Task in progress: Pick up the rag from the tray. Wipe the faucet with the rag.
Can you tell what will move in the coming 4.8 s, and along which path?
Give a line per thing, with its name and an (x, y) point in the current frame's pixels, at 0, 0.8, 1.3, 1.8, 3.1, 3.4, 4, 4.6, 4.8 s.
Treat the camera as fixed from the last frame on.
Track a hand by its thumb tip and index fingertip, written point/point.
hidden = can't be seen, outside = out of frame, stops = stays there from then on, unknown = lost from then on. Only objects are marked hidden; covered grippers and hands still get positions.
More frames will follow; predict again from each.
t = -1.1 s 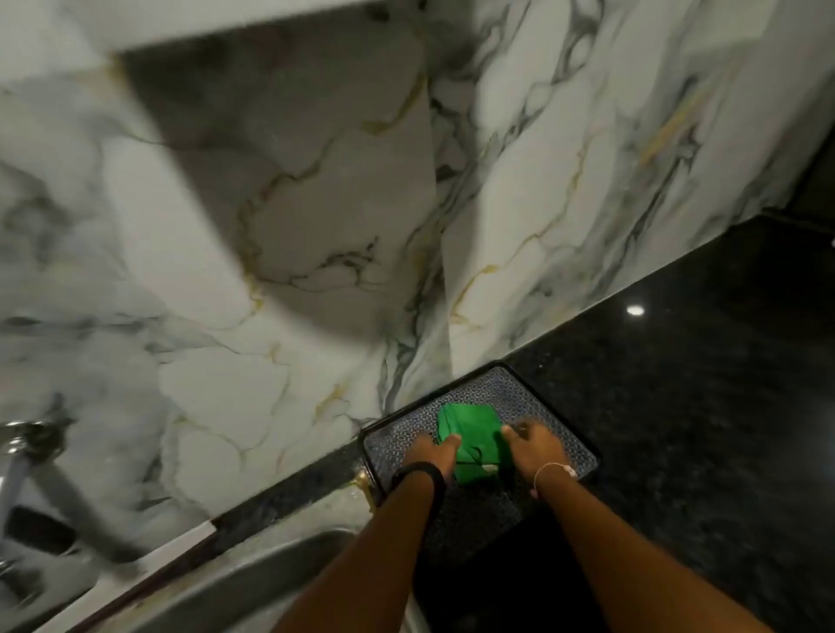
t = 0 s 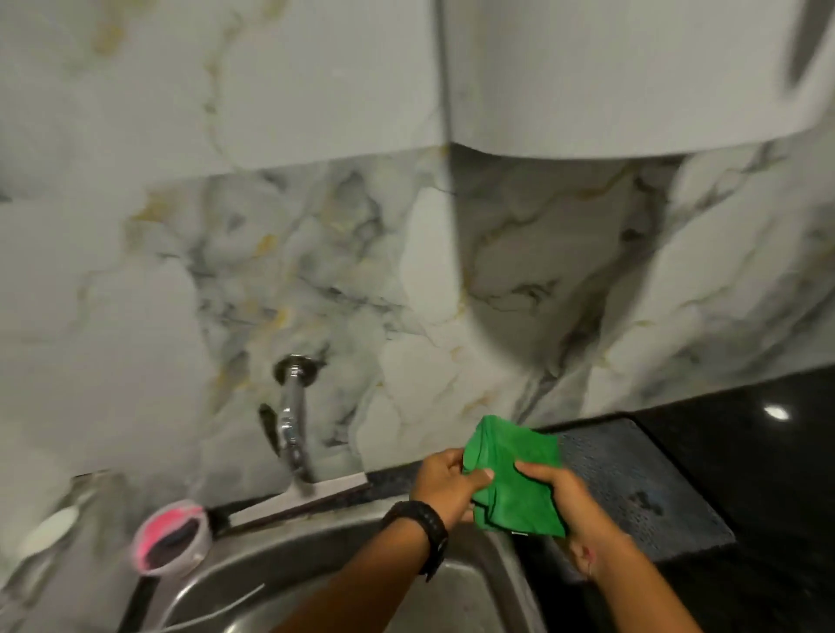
green cloth rag: (517, 476) (286, 369) (330, 397) (294, 409) (304, 398) (298, 399) (303, 408) (288, 435) (284, 422)
left hand: (489, 472)/(490, 459) (211, 258)/(201, 192) stops
right hand: (513, 471)/(499, 462) (313, 391)/(281, 360) (314, 403)/(318, 389) (291, 425)/(280, 422) (312, 361)/(288, 379) (256, 390)/(303, 390) (273, 381)/(298, 399) (294, 408)/(273, 421) (287, 388)/(256, 405)

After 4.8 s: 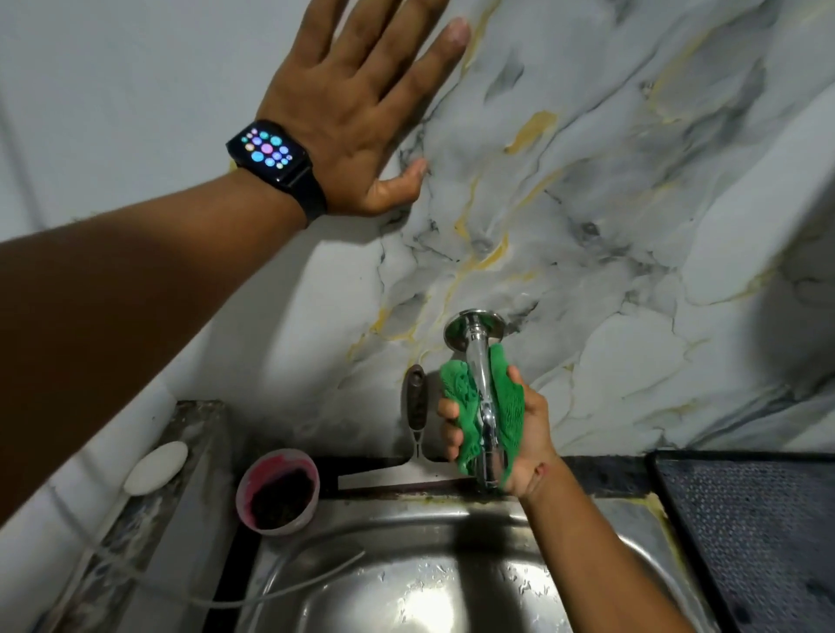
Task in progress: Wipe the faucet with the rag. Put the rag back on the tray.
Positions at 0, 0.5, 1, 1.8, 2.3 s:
green cloth rag: (483, 411) (471, 410) (479, 348) (778, 568) outside
left hand: (427, 137)/(449, 2) (427, 139)/outside (427, 141)/(458, 1) (760, 412)/(656, 335) outside
right hand: (494, 364)/(437, 377) (438, 447)/(496, 395) (450, 365)/(498, 346) outside/(721, 485) outside

